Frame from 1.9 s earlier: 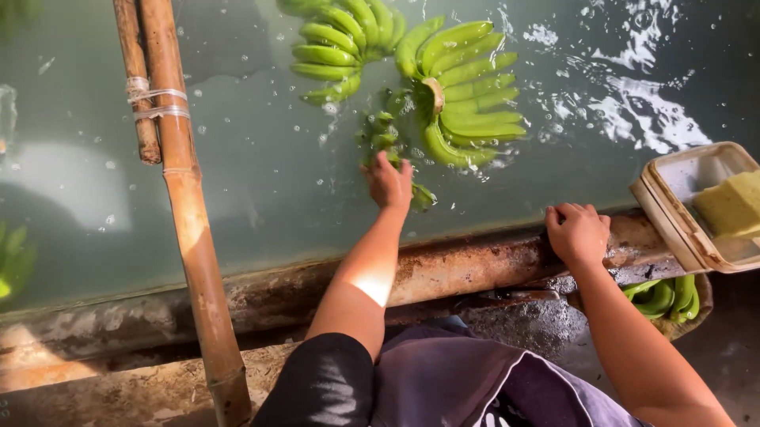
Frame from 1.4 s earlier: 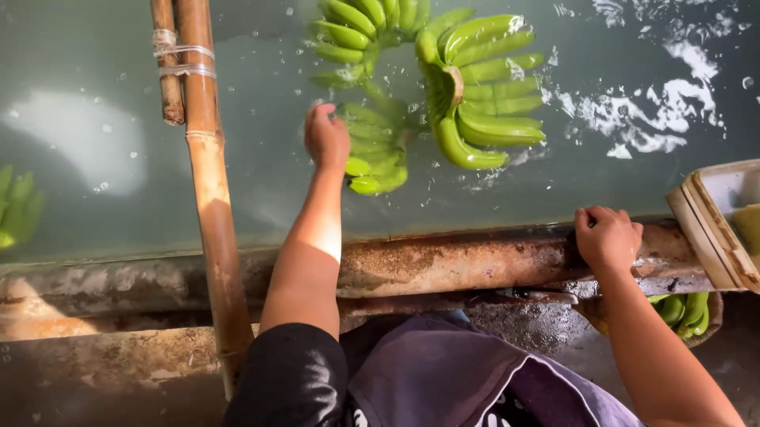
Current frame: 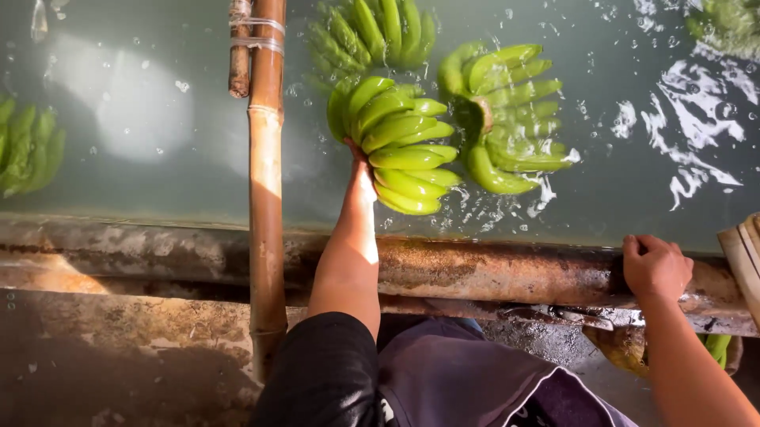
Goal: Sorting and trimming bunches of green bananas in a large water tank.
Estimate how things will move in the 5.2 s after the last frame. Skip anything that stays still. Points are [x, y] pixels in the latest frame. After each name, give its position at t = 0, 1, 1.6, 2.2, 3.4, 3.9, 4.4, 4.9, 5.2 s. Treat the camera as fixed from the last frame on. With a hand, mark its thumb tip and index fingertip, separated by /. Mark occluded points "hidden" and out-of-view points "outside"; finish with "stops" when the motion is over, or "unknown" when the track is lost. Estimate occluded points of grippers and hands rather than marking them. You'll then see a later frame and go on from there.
green banana bunch: [394, 142] [244, 174] [132, 128] [132, 128] [132, 128] [132, 128] [132, 128] [132, 128] hidden
green banana bunch: [374, 38] [374, 38] [325, 90] [330, 131] [380, 128] [173, 80] stops
large green banana bunch: [501, 116] [501, 116] [501, 116] [501, 116] [501, 116] [501, 116] [512, 175] [489, 154] [464, 144]
left hand: [365, 128]/[373, 127] [296, 160]/[281, 168] [307, 107]/[326, 96] [291, 160]/[320, 133] [395, 156]/[392, 147] [418, 160]/[410, 132] [505, 219]/[497, 203] [453, 108]/[448, 126] [411, 133]/[421, 133]
right hand: [630, 237]/[633, 244] [637, 246]/[643, 251] [632, 254]/[639, 259] [632, 250]/[640, 253] [629, 243]/[635, 247] stops

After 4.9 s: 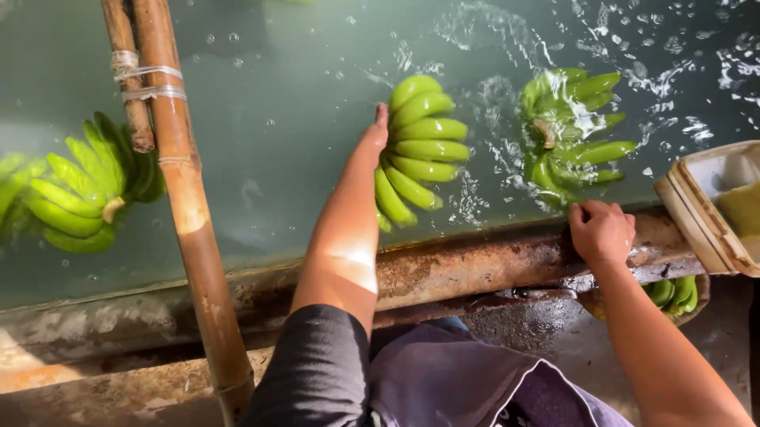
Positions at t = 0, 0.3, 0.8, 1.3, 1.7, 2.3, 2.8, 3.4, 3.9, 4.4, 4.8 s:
large green banana bunch: [418, 148] [392, 143] [351, 135] [318, 132] [291, 136] [70, 200] stops
green banana bunch: [576, 133] [576, 133] [576, 133] [576, 133] [576, 133] [576, 133] [541, 121] [464, 147] [421, 144] [339, 148] [56, 163]
splayed green banana bunch: hidden hidden hidden outside outside outside outside outside outside outside [495, 89]
left hand: [381, 105]/[382, 124] [346, 138]/[357, 135] [290, 149]/[299, 143] [275, 149]/[277, 142] [298, 144]/[294, 147] [337, 238]/[324, 225] [332, 238]/[327, 235] [328, 246]/[328, 250] stops
right hand: [574, 206]/[578, 213] [571, 204]/[575, 210] [572, 206]/[579, 209] [577, 209]/[583, 213] [574, 208]/[578, 214] [535, 160]/[571, 132] [504, 162]/[517, 148] [488, 107]/[481, 117] [466, 119]/[440, 128] [400, 138]/[379, 153] [489, 107]/[514, 86]

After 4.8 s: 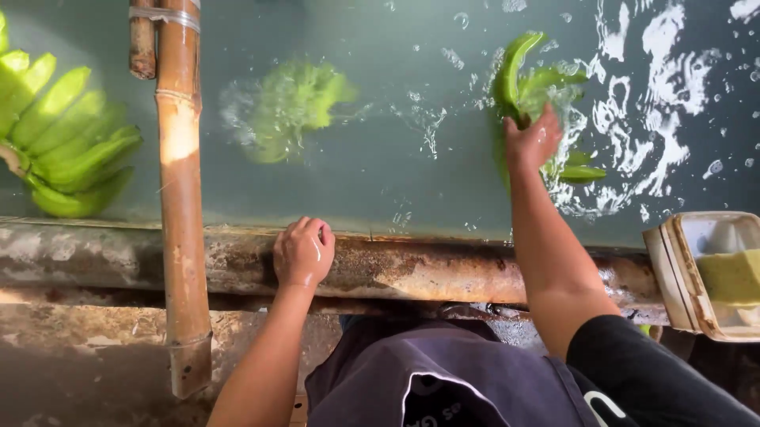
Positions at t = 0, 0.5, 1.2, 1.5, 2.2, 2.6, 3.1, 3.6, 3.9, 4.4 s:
splayed green banana bunch: [544, 107] [502, 115] [468, 120] [444, 108] [397, 127] [432, 128] [385, 129] [375, 110] [371, 113] [361, 120]
left hand: [325, 227]/[324, 231] [327, 227]/[326, 233] [327, 227]/[324, 232] [324, 229]/[323, 234] [326, 230]/[323, 235] [330, 230]/[328, 236] [375, 174]/[373, 184] [380, 138]/[381, 148] [394, 153]/[392, 157] [392, 153]/[395, 151]
right hand: [512, 119]/[543, 103] [534, 103]/[522, 106] [508, 114]/[488, 119] [488, 104]/[470, 104] [432, 156]/[459, 140] [489, 132]/[480, 131] [457, 173]/[451, 172] [500, 118]/[509, 124] [430, 111]/[454, 69] [458, 73]/[453, 77]

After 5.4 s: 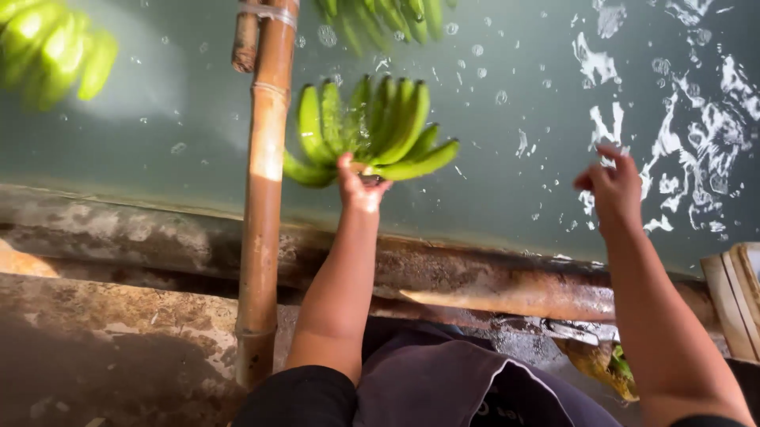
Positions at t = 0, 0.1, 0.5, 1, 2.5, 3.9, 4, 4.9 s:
splayed green banana bunch: [366, 133] [330, 120] [231, 100] [231, 100] [231, 100] [231, 100] hidden hidden
green banana bunch: [382, 19] [382, 19] [382, 19] outside [418, 71] [407, 101] [413, 95] [405, 106]
left hand: [346, 153]/[358, 161] [301, 147]/[320, 149] [347, 60]/[329, 49] [338, 9]/[331, 23] [383, 91]/[392, 86] [350, 115]/[373, 99] [353, 112]/[379, 99] [365, 118]/[368, 111]
right hand: [595, 168]/[596, 149] [589, 199]/[588, 190] [570, 239]/[571, 236] [570, 240]/[571, 239] [570, 233]/[572, 231] [484, 36]/[483, 25] [509, 33]/[497, 44] [601, 269]/[599, 269]

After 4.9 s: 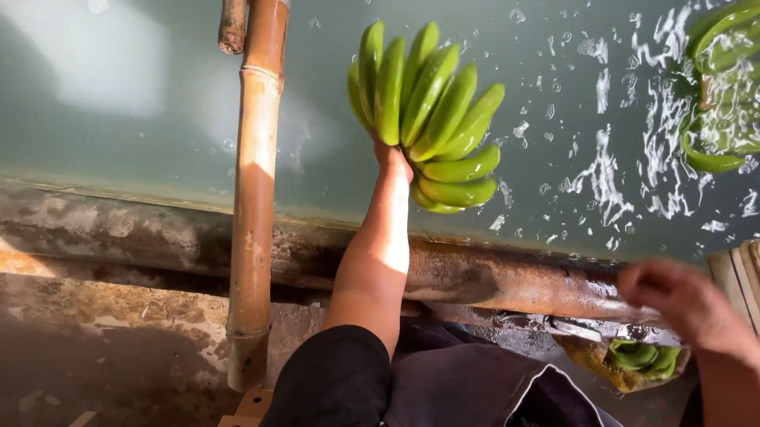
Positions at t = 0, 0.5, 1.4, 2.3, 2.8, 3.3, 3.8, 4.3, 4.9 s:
green banana bunch: [427, 116] [433, 106] [439, 99] [460, 88] [460, 83] [463, 87] [470, 86] [468, 104] [419, 113]
curved black knife: hidden hidden [524, 318] [496, 156] [483, 149] [479, 147] [481, 159] [602, 190] [511, 136]
left hand: [377, 121]/[379, 113] [429, 120]/[436, 132] [446, 121]/[448, 123] [466, 128]/[449, 130] [467, 128]/[449, 129] [466, 136]/[447, 133] [464, 137]/[447, 130] [451, 145]/[446, 120] [402, 154]/[400, 169]
right hand: [632, 292]/[629, 291] [544, 327]/[551, 307] [549, 334]/[547, 316] [495, 127]/[495, 100] [482, 114]/[485, 98] [483, 115]/[484, 102] [484, 125]/[485, 113] [602, 157]/[597, 154] [495, 103]/[497, 118]

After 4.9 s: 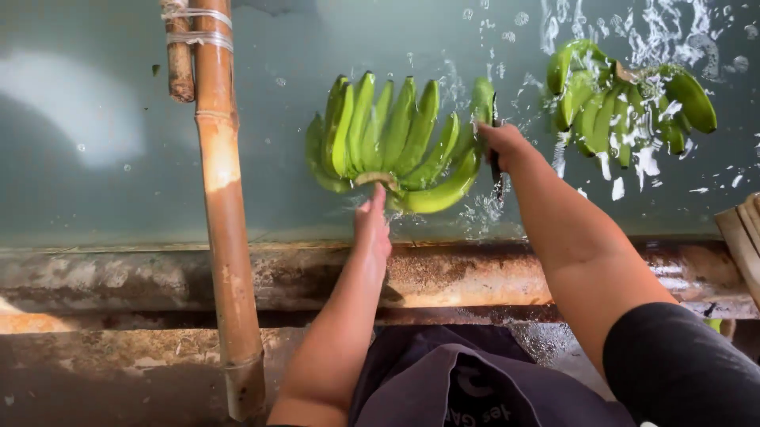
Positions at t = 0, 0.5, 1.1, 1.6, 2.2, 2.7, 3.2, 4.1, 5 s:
green banana bunch: [389, 142] [404, 142] [415, 120] [385, 116] [366, 153] [365, 159] [365, 159] [359, 148] [385, 133]
curved black knife: [495, 148] [540, 131] [537, 112] [698, 424] outside [672, 392] [650, 347] [599, 240] [607, 246]
single green banana: [482, 109] [510, 98] [515, 106] [665, 372] [618, 422] [668, 356] hidden hidden hidden
left hand: [379, 182]/[385, 195] [389, 161]/[388, 167] [402, 145]/[402, 141] [385, 147]/[400, 148] [384, 175]/[380, 181] [424, 224]/[419, 219] [426, 227]/[423, 224] [384, 144]/[357, 136] [350, 132]/[361, 137]
right hand: [472, 120]/[479, 133] [502, 102]/[513, 99] [500, 125]/[528, 116] [668, 366]/[661, 355] [621, 409]/[619, 418] [678, 350]/[674, 357] [630, 358]/[634, 351] [578, 224]/[580, 216] [583, 224]/[587, 218]

